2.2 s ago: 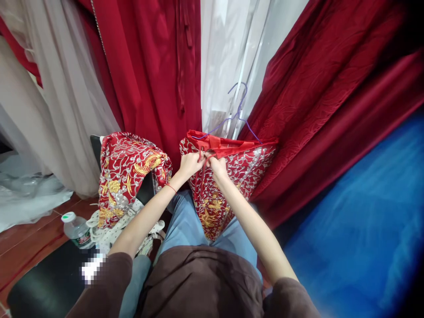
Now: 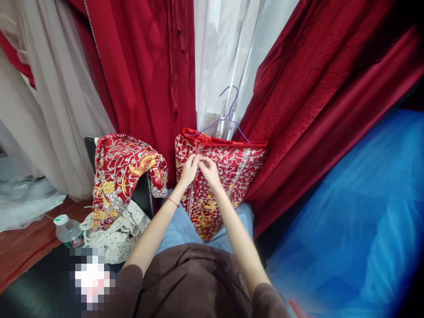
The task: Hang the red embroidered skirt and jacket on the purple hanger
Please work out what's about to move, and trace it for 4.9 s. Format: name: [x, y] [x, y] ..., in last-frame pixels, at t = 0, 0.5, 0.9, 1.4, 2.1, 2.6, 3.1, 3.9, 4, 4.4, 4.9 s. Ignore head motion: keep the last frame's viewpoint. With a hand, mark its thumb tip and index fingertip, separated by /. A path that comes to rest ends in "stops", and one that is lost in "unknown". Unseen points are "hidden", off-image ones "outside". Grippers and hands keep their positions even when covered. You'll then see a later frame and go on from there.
left hand: [197, 156]/[203, 157] [195, 177]/[203, 180] [201, 183]/[205, 183] [197, 180]/[201, 181] [189, 180]/[192, 178] [196, 173]/[194, 173] [194, 177]/[193, 180] [197, 179]/[192, 186] [198, 179]/[194, 186] [200, 180]/[197, 187] [186, 176]/[182, 175]
right hand: [198, 160]/[197, 159] [195, 185]/[193, 189] [197, 189]/[197, 190] [196, 195]/[196, 193] [198, 198]/[199, 200] [194, 204]/[198, 209] [218, 178]/[213, 173] [213, 182]/[209, 178] [208, 182]/[206, 175] [199, 183]/[196, 183] [231, 182]/[228, 182]

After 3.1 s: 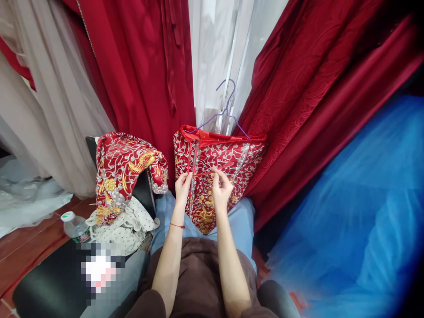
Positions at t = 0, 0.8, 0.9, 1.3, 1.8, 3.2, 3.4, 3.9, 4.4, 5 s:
red embroidered skirt: [215, 173] [215, 171] [215, 171] [214, 174] [214, 177] [212, 178] stops
left hand: [193, 173]/[192, 176] [195, 174]/[191, 181] [196, 174]/[193, 181] [198, 175]/[196, 182] [184, 172]/[181, 171] [198, 142]/[194, 147] [194, 139]/[192, 146] [183, 131]/[182, 136] [186, 138]/[190, 143] [201, 149]/[199, 151]
right hand: [216, 173]/[212, 168] [212, 177]/[208, 173] [207, 177]/[205, 170] [198, 178]/[195, 179] [229, 176]/[227, 177] [199, 144]/[196, 145] [199, 144]/[201, 149] [214, 134]/[213, 138] [207, 146]/[207, 150] [197, 141]/[193, 142]

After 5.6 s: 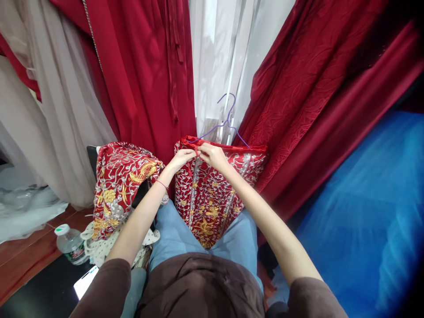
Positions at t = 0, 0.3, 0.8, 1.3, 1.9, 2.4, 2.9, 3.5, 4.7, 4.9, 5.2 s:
left hand: [202, 153]/[197, 158] [199, 149]/[198, 151] [186, 144]/[187, 145] [182, 142]/[181, 142] [194, 151]/[190, 145] [191, 153]/[190, 151] [193, 157]/[189, 151] [186, 146]/[186, 149] [188, 138]/[189, 139] [186, 132]/[187, 136] [185, 133]/[182, 136]
right hand: [198, 152]/[195, 152] [198, 149]/[198, 150] [210, 146]/[209, 144] [214, 145]/[212, 143] [206, 149]/[207, 144] [198, 148]/[193, 145] [205, 152]/[203, 148] [203, 147]/[203, 149] [254, 152]/[254, 152] [255, 145]/[254, 148] [251, 139]/[252, 144]

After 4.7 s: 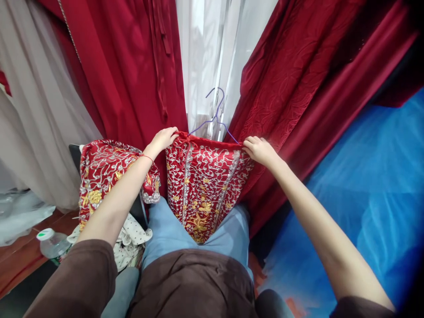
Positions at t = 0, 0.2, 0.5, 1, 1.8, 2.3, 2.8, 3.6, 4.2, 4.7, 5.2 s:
left hand: [178, 136]/[179, 136] [175, 129]/[176, 133] [175, 130]/[172, 134] [177, 134]/[175, 132] [183, 150]/[183, 143] [184, 153]/[179, 144] [188, 153]/[180, 146] [182, 139]/[182, 135] [188, 146]/[187, 139] [184, 142]/[186, 140] [148, 171]/[140, 164]
right hand: [244, 148]/[244, 148] [245, 141]/[244, 144] [241, 135]/[241, 140] [241, 137]/[241, 138] [188, 153]/[187, 154] [188, 153]/[189, 155] [189, 148]/[191, 145] [195, 146]/[198, 148] [199, 143]/[200, 146] [203, 143]/[203, 145] [171, 156]/[171, 155]

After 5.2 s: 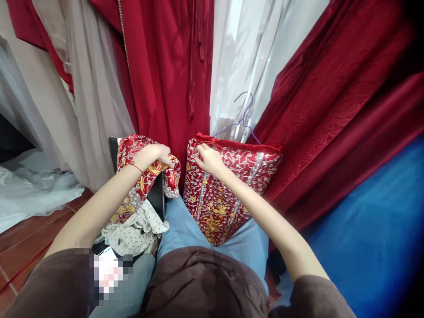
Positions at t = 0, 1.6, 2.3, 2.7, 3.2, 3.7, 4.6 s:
red embroidered skirt: [224, 189] [254, 204] [254, 204] [254, 204] [226, 190] [231, 195] [226, 196]
red embroidered jacket: [142, 170] hidden [187, 205] [181, 202] [166, 192] [173, 188] [180, 176]
right hand: [196, 156]/[196, 155] [257, 134]/[260, 118] [227, 151]/[232, 154] [211, 147]/[211, 155] [200, 151]/[204, 142] [207, 153]/[213, 152] [212, 157]/[216, 156]

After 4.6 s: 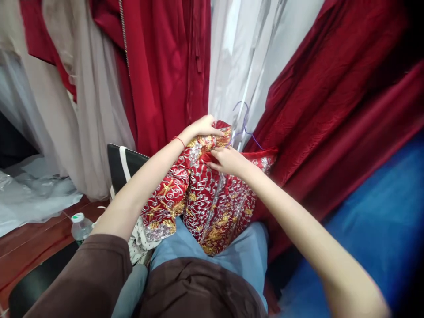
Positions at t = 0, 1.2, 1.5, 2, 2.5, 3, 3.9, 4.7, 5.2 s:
red embroidered skirt: [219, 201] [229, 192] stops
red embroidered jacket: [174, 181] [178, 182] [178, 180] [198, 134] [193, 143] [191, 140] [200, 176] [202, 181] [202, 180]
left hand: [224, 136]/[211, 131] [233, 133]/[223, 134] [198, 140]/[197, 136] [190, 103]/[187, 102] [181, 136]/[184, 138] [191, 134]/[187, 134] [228, 134]/[219, 136] [237, 141]/[226, 141] [231, 139]/[229, 132]

